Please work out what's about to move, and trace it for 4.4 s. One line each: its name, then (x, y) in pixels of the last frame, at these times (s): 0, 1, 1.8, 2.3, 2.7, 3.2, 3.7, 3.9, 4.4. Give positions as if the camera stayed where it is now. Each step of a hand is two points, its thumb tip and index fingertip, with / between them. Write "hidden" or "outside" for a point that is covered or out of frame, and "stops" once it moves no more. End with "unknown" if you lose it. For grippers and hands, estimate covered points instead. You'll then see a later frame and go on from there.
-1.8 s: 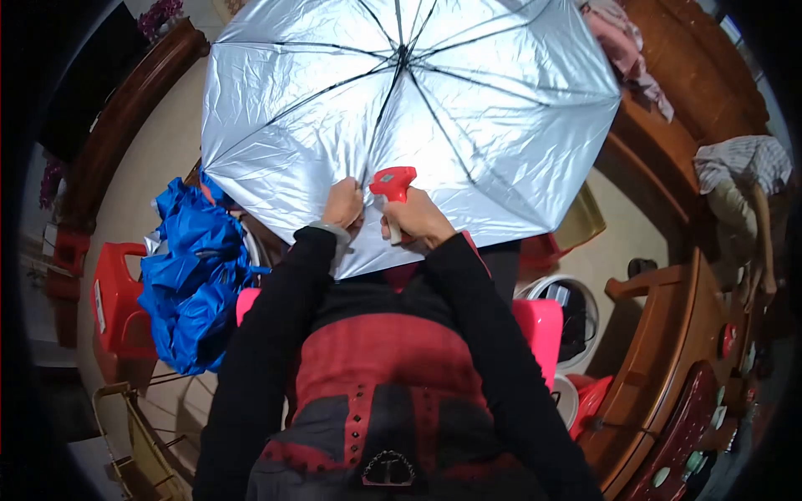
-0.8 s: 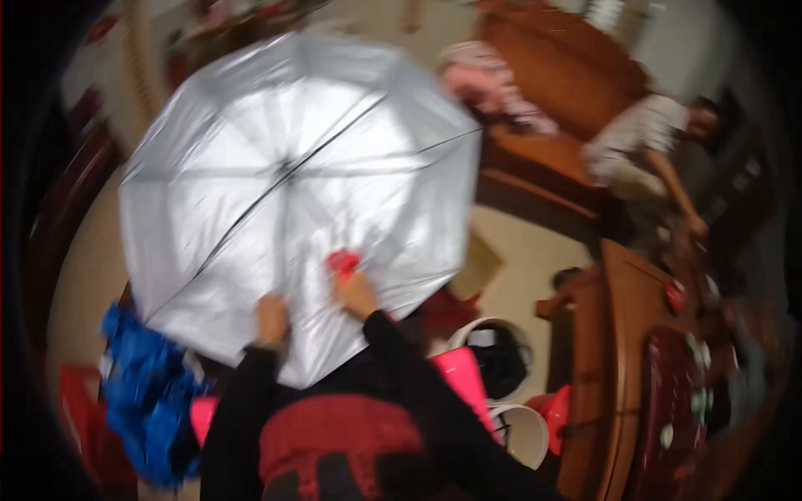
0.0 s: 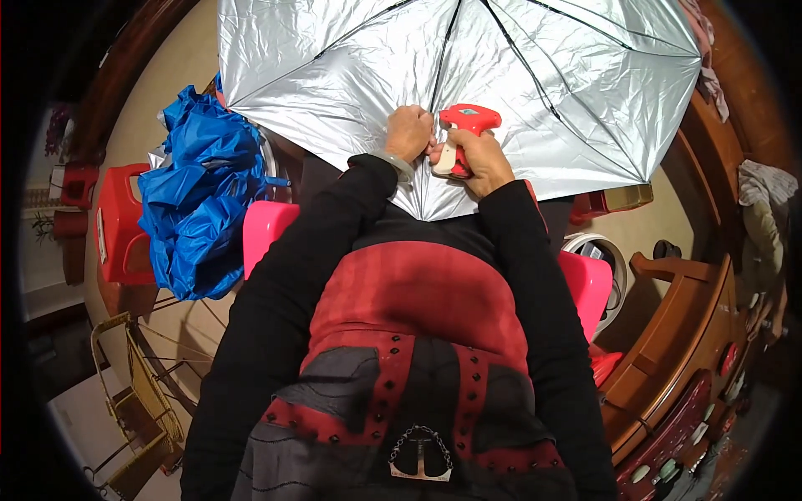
open umbrella with silver lining: (457, 50) (458, 50) outside outside (470, 7) (457, 11) (459, 22) (457, 34) (459, 59)
red tagging gun with white trigger: (464, 132) (468, 126) (543, 77) (534, 98) (483, 113) (465, 121) (472, 125) stops
left hand: (430, 116)/(433, 127) (435, 113)/(440, 122) (323, 42)/(318, 39) (407, 78)/(393, 85) (434, 103)/(436, 112) (425, 104)/(431, 116) (433, 107)/(438, 118) stops
right hand: (454, 132)/(447, 132) (457, 127)/(450, 130) (541, 96)/(552, 93) (516, 102)/(509, 101) (469, 117)/(463, 114) (455, 121)/(448, 122) (464, 123)/(455, 128) (459, 123)/(451, 128) (466, 123)/(455, 127)

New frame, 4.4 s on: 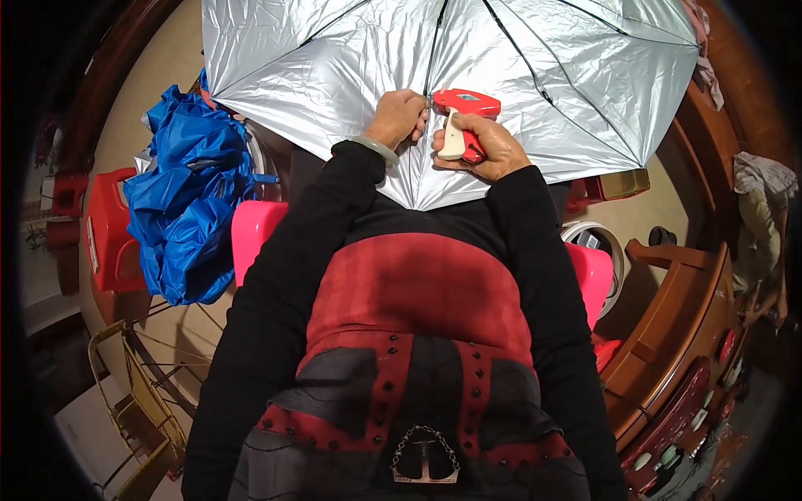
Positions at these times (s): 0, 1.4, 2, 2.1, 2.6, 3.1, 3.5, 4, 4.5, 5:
open umbrella with silver lining: (449, 48) outside outside outside outside outside outside outside outside outside
red tagging gun with white trigger: (464, 118) (526, 60) (490, 87) (477, 87) (440, 111) (453, 109) (465, 94) (548, 43) (506, 62) (465, 93)
left hand: (423, 101)/(429, 109) (399, 64)/(384, 68) (420, 83)/(415, 87) (418, 83)/(420, 91) (398, 94)/(407, 106) (407, 91)/(412, 106) (422, 81)/(426, 97) (336, 54)/(335, 56) (395, 74)/(377, 77) (416, 84)/(420, 98)
right hand: (458, 115)/(446, 120) (523, 76)/(529, 76) (477, 93)/(470, 90) (461, 94)/(455, 92) (428, 114)/(421, 112) (448, 104)/(436, 111) (452, 97)/(444, 103) (542, 73)/(553, 63) (496, 81)/(507, 78) (450, 99)/(447, 98)

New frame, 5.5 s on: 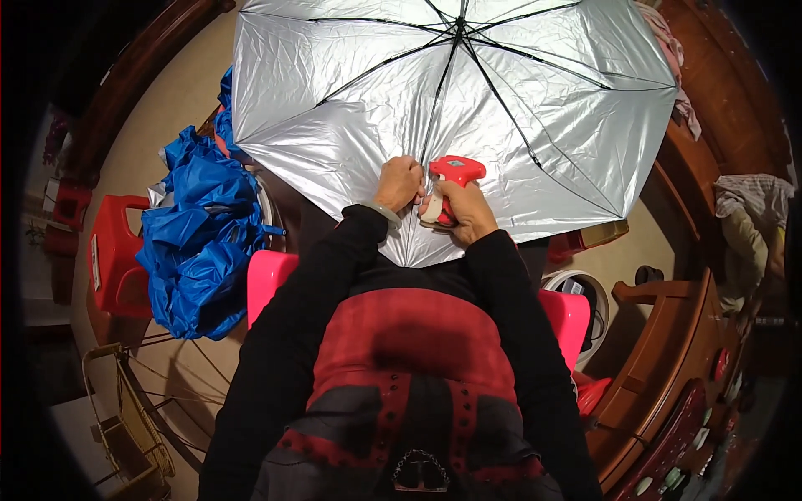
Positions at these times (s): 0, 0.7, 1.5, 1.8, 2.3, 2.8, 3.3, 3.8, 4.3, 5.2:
open umbrella with silver lining: (456, 75) (467, 71) (447, 60) (455, 70) (455, 87) (454, 86) (461, 84) (473, 59) (505, 68) (455, 56)
red tagging gun with white trigger: (452, 182) (463, 180) (527, 140) (497, 159) (452, 180) (456, 188) (459, 184) (479, 157) (572, 173) (448, 174)
left hand: (419, 168)/(423, 179) (432, 165)/(435, 174) (332, 112)/(325, 108) (406, 155)/(395, 152) (418, 171)/(420, 179) (420, 170)/(423, 180) (429, 167)/(432, 175) (424, 155)/(424, 165) (397, 135)/(385, 130) (407, 160)/(410, 173)
right hand: (441, 185)/(437, 182) (454, 181)/(445, 184) (524, 161)/(537, 154) (485, 172)/(486, 173) (438, 189)/(438, 187) (452, 186)/(443, 188) (451, 185)/(441, 187) (470, 172)/(468, 178) (567, 194)/(577, 182) (435, 184)/(434, 180)

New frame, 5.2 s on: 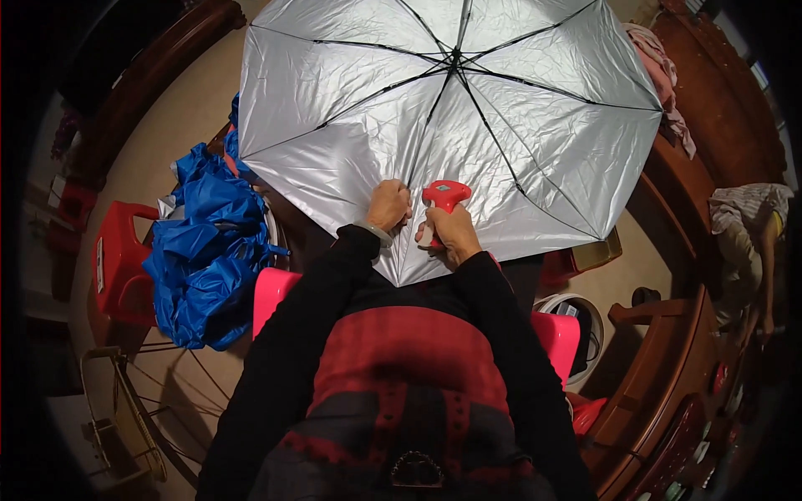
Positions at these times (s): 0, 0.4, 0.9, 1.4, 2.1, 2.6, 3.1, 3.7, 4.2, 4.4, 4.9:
open umbrella with silver lining: (451, 95) (452, 96) (451, 99) (450, 87) (446, 103) (435, 113) (434, 115) (448, 111) (459, 74) (480, 64) (455, 79)
red tagging gun with white trigger: (442, 204) (448, 209) (444, 207) (501, 171) (459, 208) (444, 214) (448, 219) (457, 209) (554, 159) (548, 150) (498, 94)
left hand: (406, 190)/(409, 202) (412, 191)/(415, 204) (417, 193)/(420, 205) (378, 169)/(376, 174) (402, 188)/(397, 194) (408, 199)/(413, 209) (419, 203)/(422, 213) (432, 198)/(434, 207) (366, 128)/(361, 123) (382, 91)/(380, 83) (462, 129)/(449, 127)
right hand: (431, 212)/(430, 209) (440, 209)/(432, 211) (436, 207)/(429, 211) (492, 195)/(497, 192) (446, 212)/(442, 211) (433, 218)/(431, 218) (442, 220)/(434, 224) (448, 212)/(442, 216) (540, 176)/(546, 173) (542, 165)/(547, 161) (494, 99)/(497, 96)

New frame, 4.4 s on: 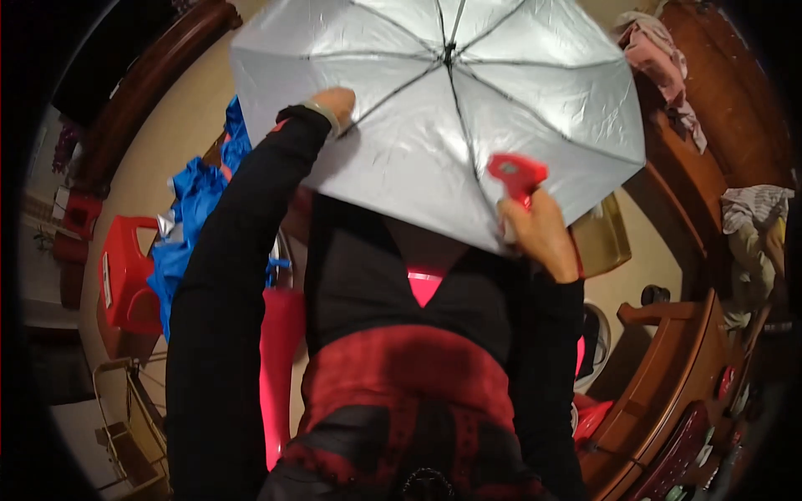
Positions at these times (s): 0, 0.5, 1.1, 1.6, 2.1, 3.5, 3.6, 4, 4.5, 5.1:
open umbrella with silver lining: (444, 83) (421, 100) (419, 101) (400, 107) (406, 105) (413, 113) (410, 118) (418, 126) (422, 125) (419, 116)
red tagging gun with white trigger: (516, 179) (465, 114) (420, 132) (404, 144) (410, 142) (419, 144) (417, 148) (443, 152) (426, 154) (427, 150)
left hand: (342, 123)/(340, 114) (430, 155)/(417, 153) (396, 134)/(399, 134) (380, 140)/(383, 141) (386, 137)/(389, 138) (394, 146)/(398, 148) (390, 151)/(394, 152) (374, 136)/(373, 128) (404, 154)/(407, 154) (400, 148)/(404, 150)
right hand: (508, 198)/(516, 191) (460, 120)/(464, 116) (407, 133)/(407, 133) (400, 141)/(392, 144) (409, 138)/(399, 142) (412, 149)/(408, 150) (414, 152)/(410, 154) (434, 154)/(430, 155) (414, 157)/(413, 156) (425, 148)/(415, 149)

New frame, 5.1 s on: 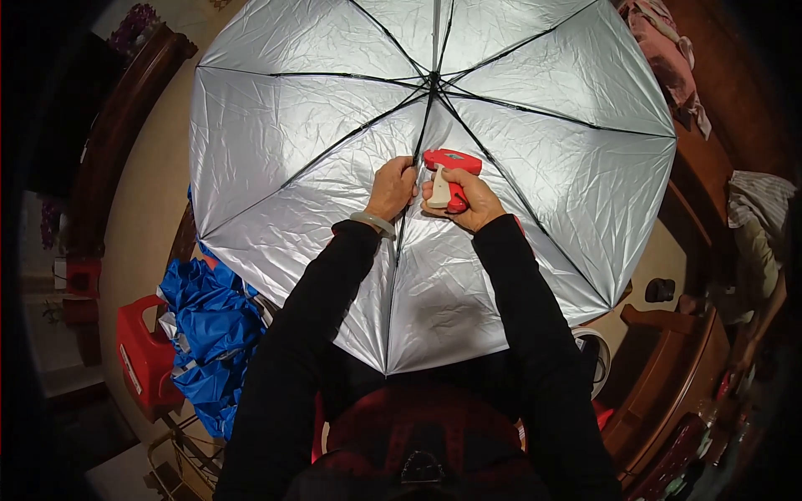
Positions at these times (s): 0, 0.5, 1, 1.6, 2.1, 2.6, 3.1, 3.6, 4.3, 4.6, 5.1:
open umbrella with silver lining: (432, 123) (426, 119) (431, 114) (428, 117) (429, 131) (437, 133) (437, 133) (430, 135) (419, 137) (423, 134) (427, 126)
red tagging gun with white trigger: (450, 173) (443, 174) (450, 168) (443, 164) (490, 160) (439, 179) (444, 187) (437, 182) (432, 180) (429, 182) (437, 180)
left hand: (415, 169)/(419, 167) (410, 168)/(414, 165) (414, 165)/(417, 162) (413, 167)/(418, 164) (390, 163)/(389, 157) (407, 173)/(411, 169) (410, 178)/(412, 170) (407, 179)/(411, 172) (389, 173)/(385, 168) (400, 177)/(403, 172) (406, 174)/(408, 165)
right hand: (447, 172)/(434, 172) (437, 172)/(426, 172) (450, 166)/(437, 165) (437, 166)/(429, 168) (479, 170)/(472, 170) (425, 181)/(424, 180) (440, 185)/(429, 182) (427, 183)/(420, 185) (416, 185)/(413, 182) (415, 184)/(413, 181) (433, 178)/(420, 178)

